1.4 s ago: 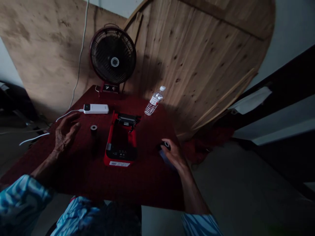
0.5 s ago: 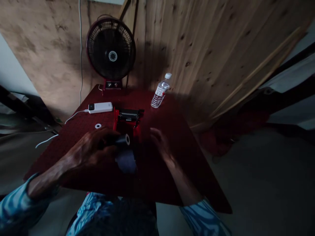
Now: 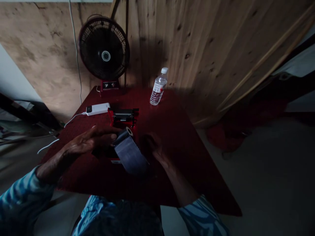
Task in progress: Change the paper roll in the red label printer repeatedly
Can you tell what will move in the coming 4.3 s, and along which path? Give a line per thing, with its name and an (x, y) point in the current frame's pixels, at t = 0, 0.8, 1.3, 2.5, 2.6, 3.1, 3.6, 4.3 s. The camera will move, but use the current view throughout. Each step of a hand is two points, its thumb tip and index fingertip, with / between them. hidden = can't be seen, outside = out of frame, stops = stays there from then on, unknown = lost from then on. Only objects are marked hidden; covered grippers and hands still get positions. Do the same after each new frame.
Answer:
red and black label printer: (123, 127) (123, 127) (123, 127) (123, 127) (118, 138) (118, 143) stops
left hand: (117, 136)/(125, 133) (117, 135)/(125, 129) (120, 132)/(124, 135) (117, 161)/(122, 155) (117, 162)/(122, 155) (113, 161)/(110, 141) (115, 161)/(112, 141) (105, 145)/(109, 137)
right hand: (147, 138)/(143, 137) (146, 138)/(142, 138) (146, 138)/(141, 138) (145, 116)/(141, 112) (145, 115)/(138, 114) (142, 138)/(136, 138) (143, 143)/(137, 139) (142, 143)/(140, 135)

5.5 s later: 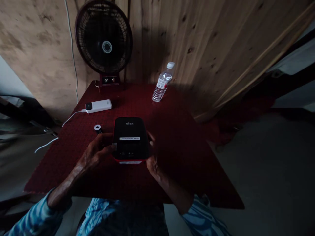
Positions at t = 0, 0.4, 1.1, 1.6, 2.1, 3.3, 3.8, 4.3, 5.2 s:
red and black label printer: (130, 140) (131, 140) (131, 138) (131, 136) stops
black paper roll with white core: hidden hidden (131, 147) hidden hidden (171, 134) stops
black paper roll with white core: (98, 130) (98, 130) (98, 130) (98, 130) (98, 130) (98, 130) (99, 124) (109, 128) (131, 135)
left hand: (117, 144)/(116, 136) (117, 141)/(117, 135) (118, 141)/(116, 129) (126, 134)/(126, 132) (132, 131)/(133, 127) (95, 127)/(96, 122) (100, 126)/(99, 119) unknown

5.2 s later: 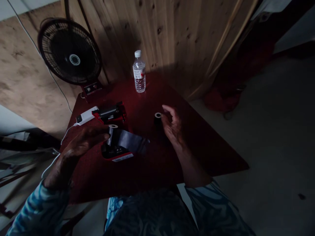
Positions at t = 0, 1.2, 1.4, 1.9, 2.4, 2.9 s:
right hand: (161, 114)/(161, 107) (162, 112)/(159, 108) (160, 114)/(157, 110) (159, 117)/(154, 112) (126, 150)/(122, 149) (127, 150)/(121, 152)

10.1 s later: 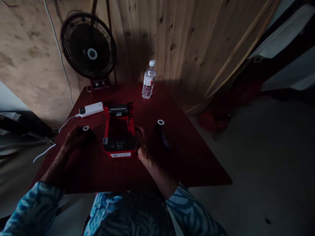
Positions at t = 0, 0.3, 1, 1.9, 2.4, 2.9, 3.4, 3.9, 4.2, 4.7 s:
black paper roll with white core: (160, 127) (160, 127) (146, 139) (121, 130) hidden hidden hidden hidden hidden hidden
left hand: (89, 133)/(87, 130) (79, 131)/(79, 124) (112, 150)/(116, 139) (116, 128)/(122, 124) (118, 129)/(122, 128) (117, 139)/(120, 140) (112, 155)/(121, 152) (112, 158)/(122, 153) (115, 158)/(123, 152) (112, 160)/(119, 153)

